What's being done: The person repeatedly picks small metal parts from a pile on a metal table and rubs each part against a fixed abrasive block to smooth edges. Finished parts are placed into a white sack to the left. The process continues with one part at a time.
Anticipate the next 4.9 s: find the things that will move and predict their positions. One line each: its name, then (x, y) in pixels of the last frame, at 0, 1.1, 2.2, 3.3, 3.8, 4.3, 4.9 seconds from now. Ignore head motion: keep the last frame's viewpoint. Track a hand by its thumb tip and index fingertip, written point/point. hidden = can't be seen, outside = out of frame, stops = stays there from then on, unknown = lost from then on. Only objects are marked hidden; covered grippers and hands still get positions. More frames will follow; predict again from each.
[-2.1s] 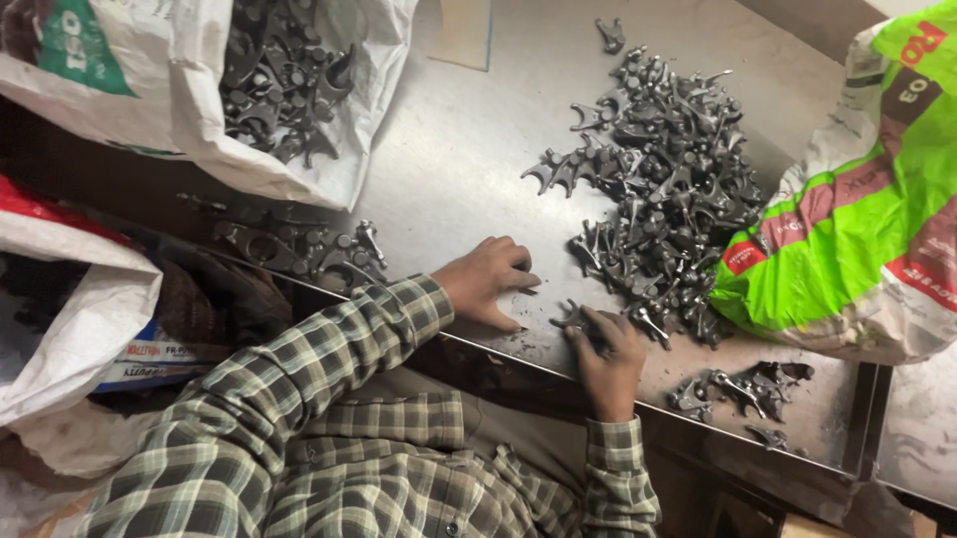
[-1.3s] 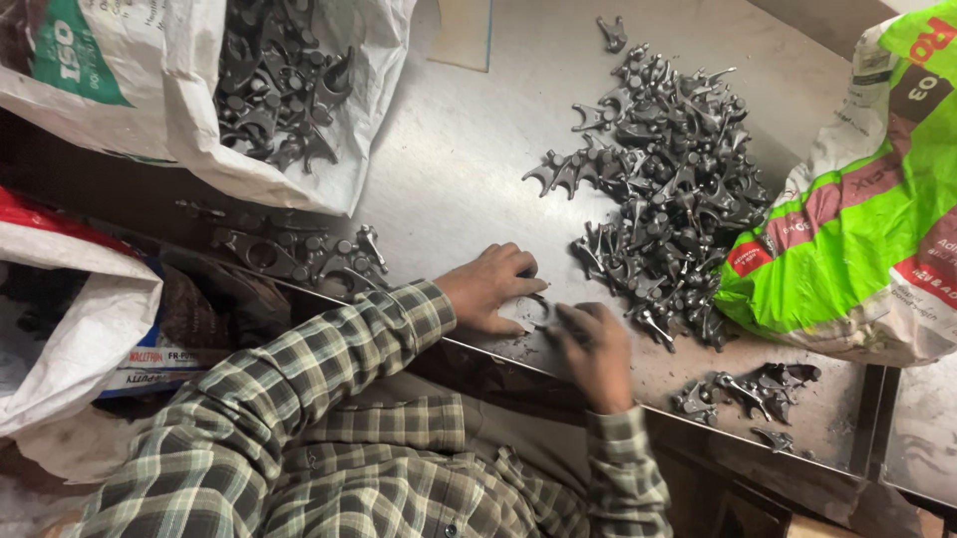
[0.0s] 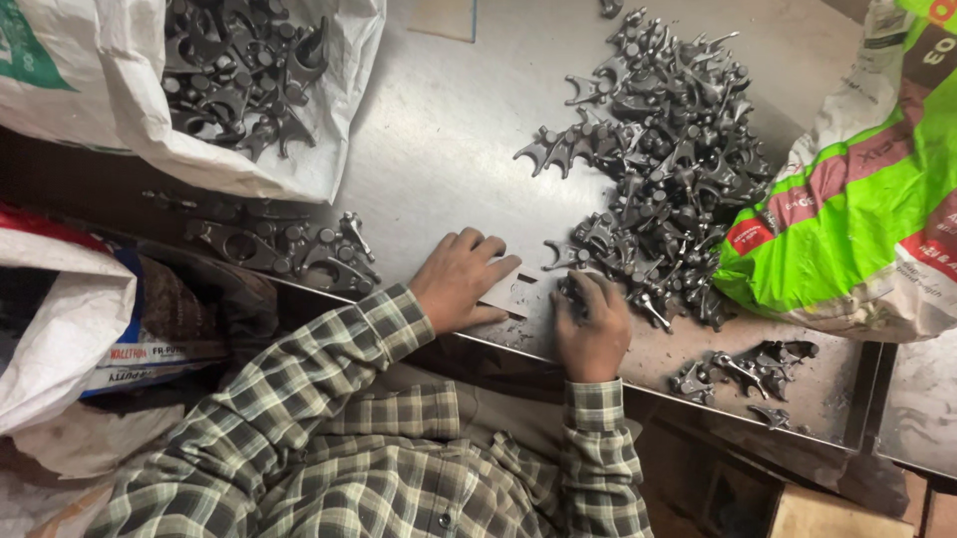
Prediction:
grey metal shift fork: (573, 294) (549, 302) hidden hidden hidden hidden hidden
grey metal shift fork: (567, 256) (567, 256) (564, 307) hidden hidden hidden hidden
grey metal shift fork: (649, 305) (649, 305) (649, 305) (646, 309) (645, 321) (630, 319) (589, 318)
right hand: (558, 295)/(575, 276) (548, 314)/(557, 292) (564, 313)/(573, 291) (641, 324)/(650, 298) (639, 314)/(645, 291) (608, 315)/(620, 297) (584, 321)/(592, 301)

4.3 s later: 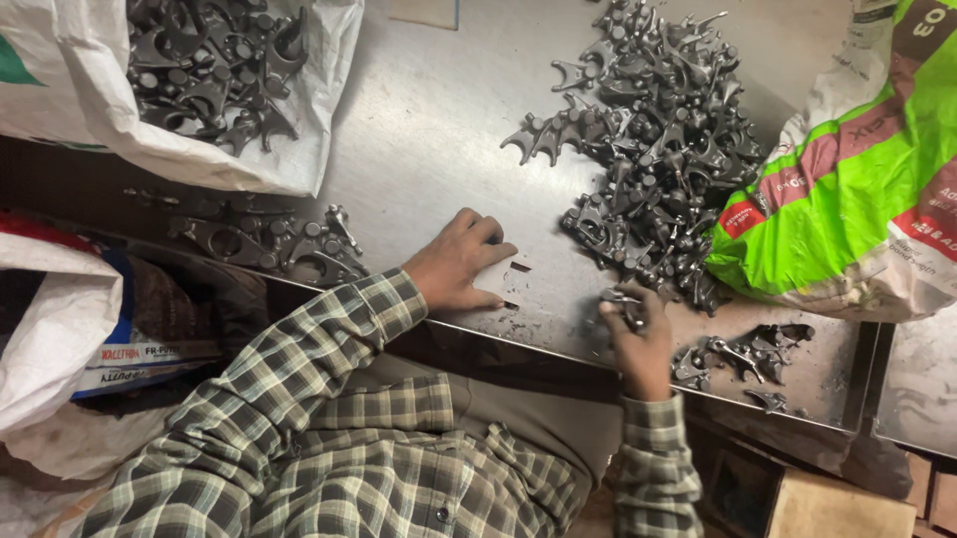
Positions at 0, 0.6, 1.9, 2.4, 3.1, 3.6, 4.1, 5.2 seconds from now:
grey metal shift fork: (625, 308) (584, 308) (539, 289) (718, 344) hidden hidden hidden hidden
grey metal shift fork: hidden hidden hidden hidden hidden (614, 259) (615, 307) (554, 297)
right hand: (604, 304)/(616, 286) (580, 311)/(588, 291) (555, 305)/(558, 278) (767, 347)/(744, 326) (647, 218)/(672, 189) (599, 266)/(618, 239) (594, 316)/(613, 300) (546, 304)/(557, 282)

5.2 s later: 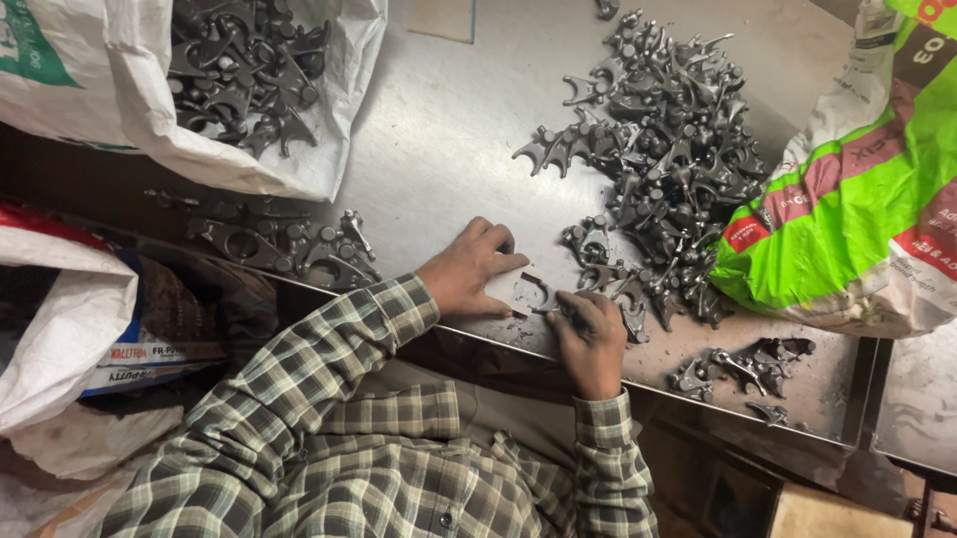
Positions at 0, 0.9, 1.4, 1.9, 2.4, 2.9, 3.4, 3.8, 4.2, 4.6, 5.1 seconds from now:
grey metal shift fork: (601, 276) (627, 292) (558, 304) (550, 297) hidden hidden hidden hidden hidden hidden hidden
grey metal shift fork: (632, 311) (632, 311) (632, 311) (632, 311) (632, 311) (577, 318) (582, 318) hidden hidden hidden hidden
grey metal shift fork: hidden hidden hidden hidden hidden (626, 281) (626, 281) (629, 280) (598, 324) (559, 310) (556, 307)
right hand: (550, 313)/(561, 291) (608, 299)/(612, 285) (552, 315)/(564, 291) (545, 312)/(558, 289) (638, 337)/(655, 330) (569, 324)/(579, 304) (576, 321)/(580, 300) (633, 299)/(646, 274) (587, 324)/(600, 303) (551, 312)/(560, 290) (551, 310)/(558, 288)

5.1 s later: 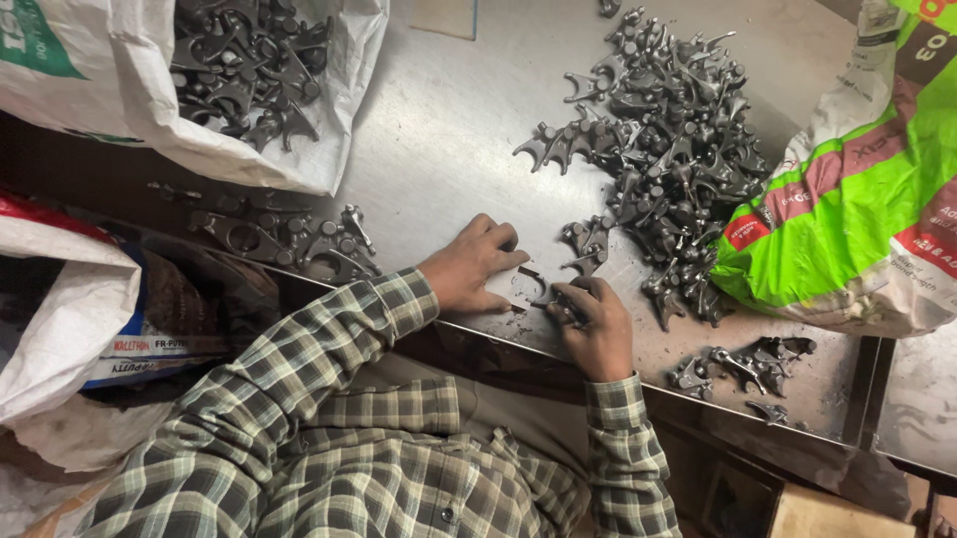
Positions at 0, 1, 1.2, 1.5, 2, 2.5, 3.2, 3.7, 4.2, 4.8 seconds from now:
grey metal shift fork: (585, 262) (574, 290) (572, 294) (589, 305) (567, 304) (556, 295) (548, 286) (563, 303) (536, 258) (367, 231)
right hand: (551, 308)/(559, 286) (557, 261)/(583, 231) (557, 299)/(575, 274) (569, 299)/(586, 294) (561, 314)/(575, 291) (555, 308)/(566, 286) (540, 294)/(554, 277) (555, 304)/(566, 301) (543, 263)/(555, 249) (603, 281)/(598, 254)

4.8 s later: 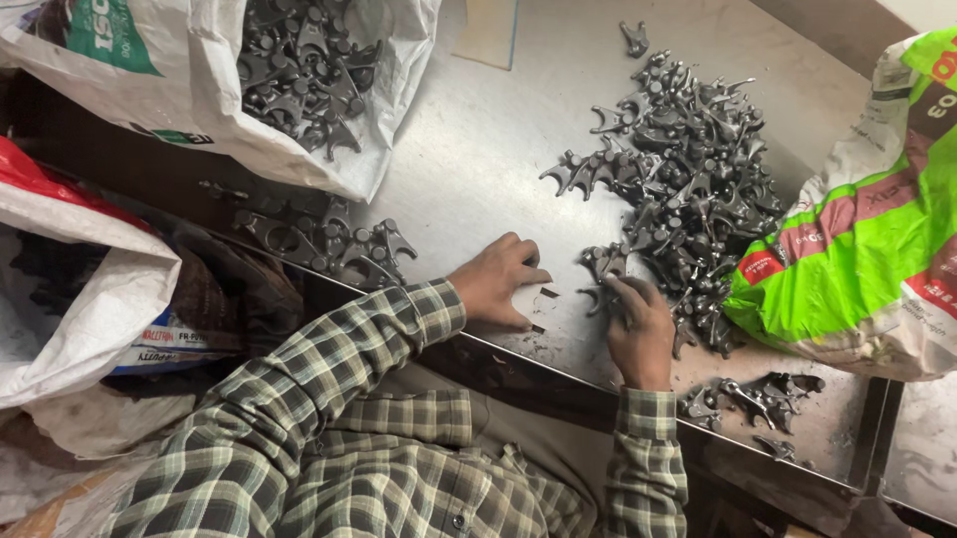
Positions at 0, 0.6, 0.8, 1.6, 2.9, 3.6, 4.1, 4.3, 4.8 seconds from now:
grey metal shift fork: (606, 293) (584, 317) (574, 319) (590, 321) hidden hidden hidden hidden hidden
grey metal shift fork: (612, 263) (612, 263) (612, 263) (612, 263) (567, 315) hidden hidden hidden hidden
grey metal shift fork: (592, 259) (592, 259) (592, 259) (592, 259) (592, 259) (622, 263) (595, 315) (578, 321) (570, 316)
right hand: (615, 306)/(610, 279) (577, 328)/(596, 299) (570, 329)/(582, 306) (588, 317)/(596, 299) (561, 327)/(573, 305) (603, 272)/(629, 256) (596, 324)/(607, 307) (572, 333)/(587, 312) (563, 326)/(575, 309)

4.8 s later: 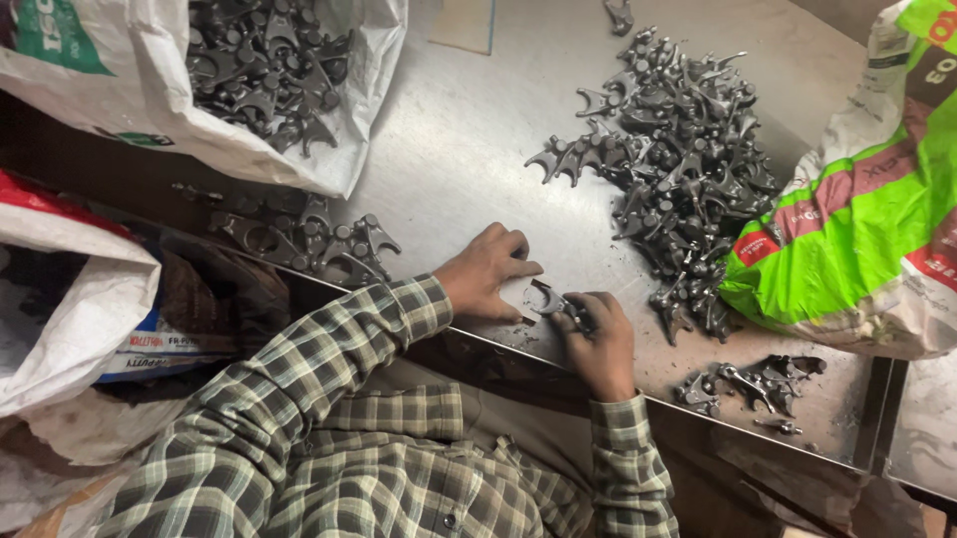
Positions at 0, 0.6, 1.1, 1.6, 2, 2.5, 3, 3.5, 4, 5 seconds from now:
grey metal shift fork: (561, 306) (717, 352) hidden hidden hidden hidden hidden hidden hidden hidden
grey metal shift fork: (546, 160) (546, 160) (554, 164) (584, 268) (586, 300) (605, 302) (569, 315) hidden hidden hidden
grey metal shift fork: (570, 164) (570, 164) (575, 155) (603, 262) (607, 302) (610, 296) (613, 291) (607, 308) (608, 311) (613, 324)
right hand: (559, 316)/(570, 298) (766, 354)/(754, 330) (549, 133)/(574, 117) (568, 265)/(584, 241) (615, 310)/(626, 292) (583, 301)/(604, 283) (562, 325)/(575, 303) (611, 321)/(620, 302) (611, 323)/(601, 301) (604, 328)/(608, 305)

